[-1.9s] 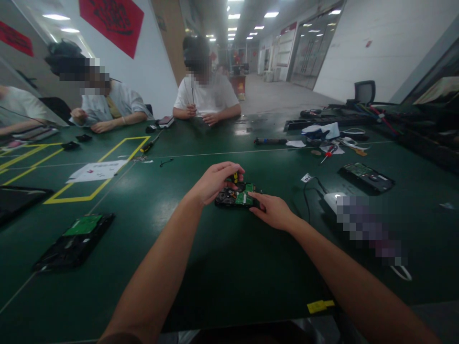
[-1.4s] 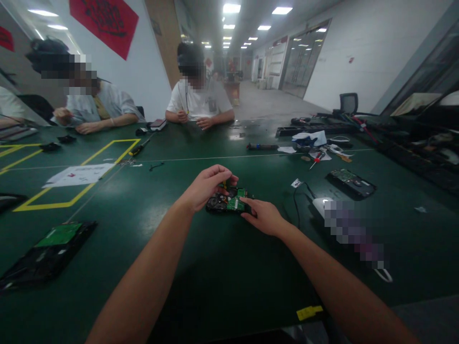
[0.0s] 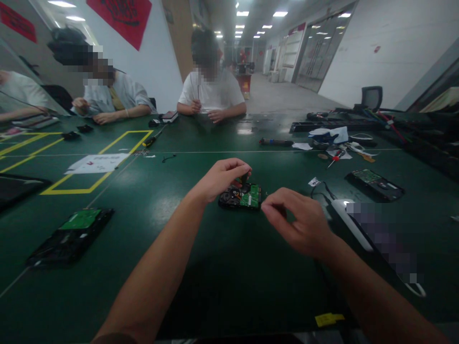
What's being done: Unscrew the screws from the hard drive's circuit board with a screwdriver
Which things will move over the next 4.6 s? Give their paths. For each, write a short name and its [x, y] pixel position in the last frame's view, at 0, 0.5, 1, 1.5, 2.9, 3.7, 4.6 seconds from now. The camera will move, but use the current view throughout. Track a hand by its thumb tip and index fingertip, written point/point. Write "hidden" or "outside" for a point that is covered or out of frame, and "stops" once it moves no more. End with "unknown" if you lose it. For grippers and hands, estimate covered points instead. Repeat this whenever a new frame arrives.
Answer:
black and yellow screwdriver: [244, 179] [245, 180] [245, 180] [243, 179] [237, 172] [237, 170] [234, 173]
left hand: [250, 166]/[250, 172] [251, 168]/[251, 173] [251, 167]/[252, 172] [251, 168]/[250, 168] [245, 163]/[247, 162] [241, 158]/[241, 160] [242, 160]/[241, 161]

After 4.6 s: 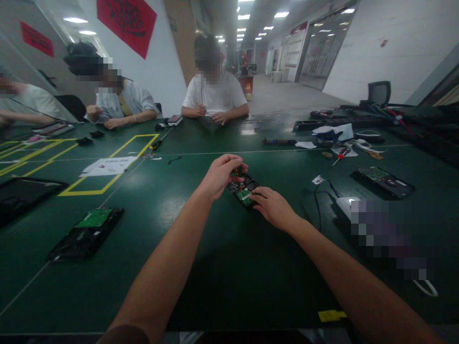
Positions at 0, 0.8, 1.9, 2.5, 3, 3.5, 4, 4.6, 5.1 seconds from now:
left hand: [244, 159]/[243, 161] [243, 158]/[245, 161] [239, 156]/[238, 160] [235, 156]/[239, 160] [240, 153]/[237, 160] [246, 158]/[247, 159] [241, 154]/[241, 163] stops

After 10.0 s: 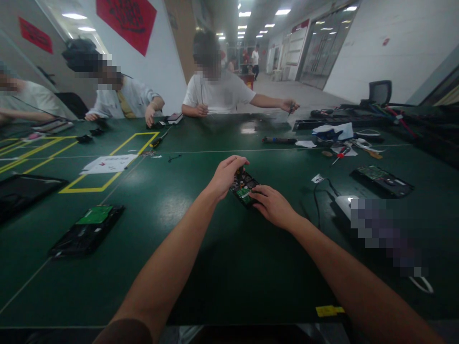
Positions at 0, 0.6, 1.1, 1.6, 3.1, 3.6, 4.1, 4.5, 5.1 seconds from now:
left hand: [246, 159]/[248, 164] [244, 155]/[245, 164] [240, 154]/[244, 162] [236, 151]/[242, 161] [241, 156]/[245, 161] stops

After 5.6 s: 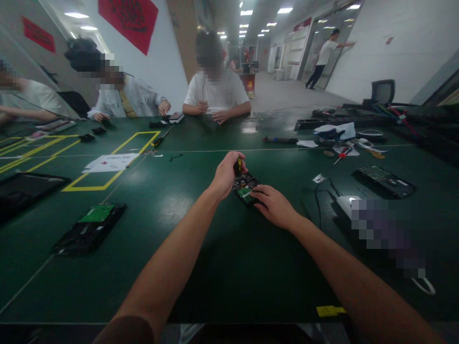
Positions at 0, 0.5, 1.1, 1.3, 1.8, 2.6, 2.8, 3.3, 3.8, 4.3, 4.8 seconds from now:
left hand: [237, 154]/[242, 158] [241, 152]/[238, 158] [241, 155]/[243, 157] [237, 154]/[241, 158] [244, 155]/[242, 159] [239, 154]/[243, 158] [238, 153]/[241, 161] [246, 155]/[245, 161] [243, 157]/[245, 159] [246, 157]/[247, 165] [249, 158]/[249, 160]

